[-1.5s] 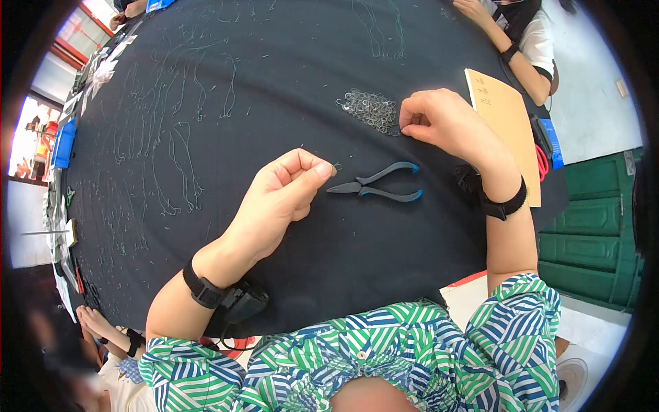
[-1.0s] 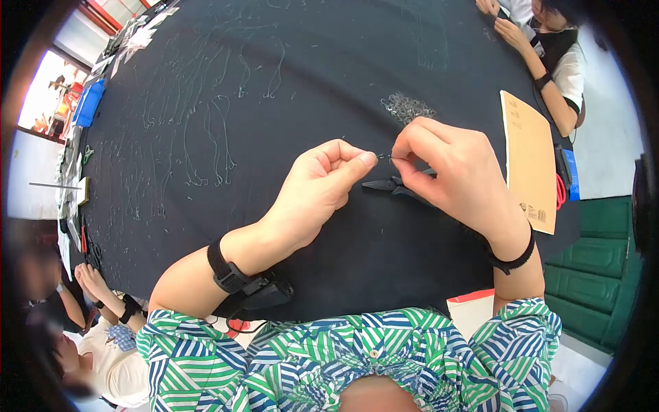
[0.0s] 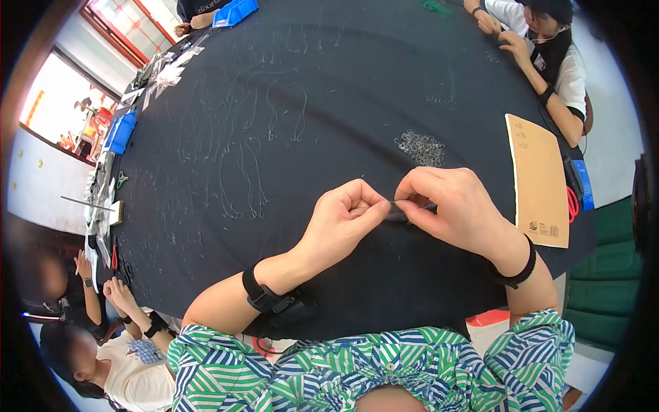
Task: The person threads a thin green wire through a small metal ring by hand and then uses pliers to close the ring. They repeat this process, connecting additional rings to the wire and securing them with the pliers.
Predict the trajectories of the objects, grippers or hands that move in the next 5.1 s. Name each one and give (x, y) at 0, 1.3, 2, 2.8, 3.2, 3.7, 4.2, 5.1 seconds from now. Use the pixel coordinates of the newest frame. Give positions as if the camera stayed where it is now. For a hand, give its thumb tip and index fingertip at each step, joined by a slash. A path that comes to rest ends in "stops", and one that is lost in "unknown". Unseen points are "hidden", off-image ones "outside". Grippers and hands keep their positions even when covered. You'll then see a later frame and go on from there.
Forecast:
thin green wire: (391, 202) (388, 197) (385, 200) (386, 200) (387, 201) (390, 203) (388, 203) (361, 167)
left hand: (384, 206)/(381, 209) (384, 198)/(386, 204) (381, 198)/(380, 209) (381, 200)/(378, 210) (379, 198)/(378, 211) (383, 203)/(382, 208) (381, 202)/(378, 207) (352, 166)/(355, 171)
right hand: (406, 205)/(413, 199) (397, 203)/(405, 196) (399, 207)/(400, 195) (396, 209)/(398, 198) (401, 204)/(407, 198) (403, 205)/(409, 200) (403, 203)/(405, 191) (430, 191)/(434, 206)

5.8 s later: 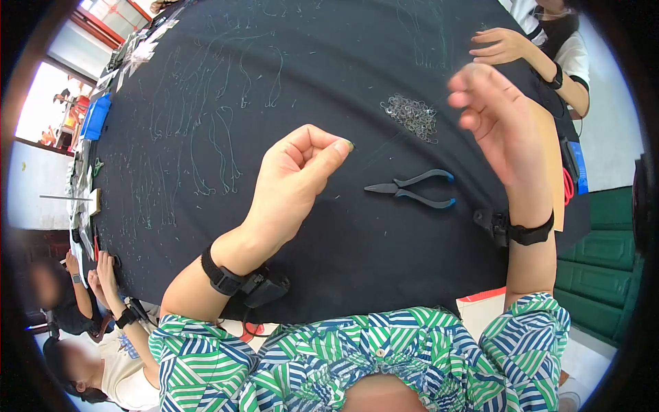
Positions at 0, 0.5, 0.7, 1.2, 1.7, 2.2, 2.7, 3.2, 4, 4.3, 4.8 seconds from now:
thin green wire: (353, 145) (372, 160) (374, 164) (383, 171) (383, 178) (379, 170) (383, 168) (385, 170) (374, 171) stops
left hand: (343, 144)/(344, 151) (359, 159)/(363, 162) (362, 163)/(366, 165) (372, 180)/(374, 180) (373, 183)/(372, 185) (365, 176)/(363, 178) (369, 177)/(374, 175) (371, 175)/(374, 173) (368, 172)/(365, 176) (367, 173)/(364, 179) (362, 171)/(358, 175)
right hand: (488, 81)/(463, 69) (418, 134)/(412, 128) (411, 142)/(406, 140) (405, 168)/(404, 161) (400, 177)/(402, 170) (404, 168)/(407, 163) (400, 165)/(404, 163) (400, 172)/(404, 170) (382, 191)/(391, 177) (383, 184)/(385, 179) (387, 179)/(393, 174)

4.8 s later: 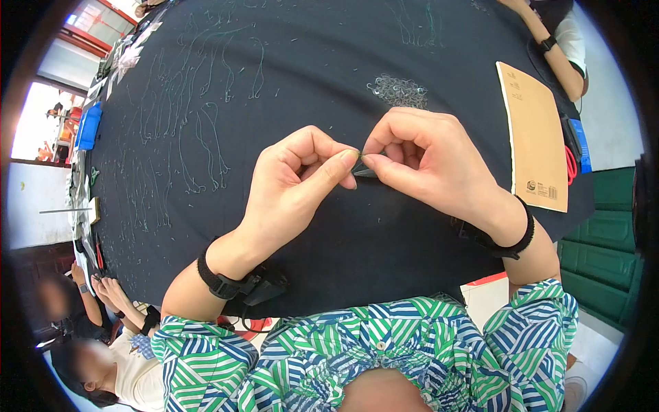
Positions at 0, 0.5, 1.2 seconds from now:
right hand: (379, 164)/(385, 158) (376, 158)/(374, 143) (360, 159)/(363, 163)

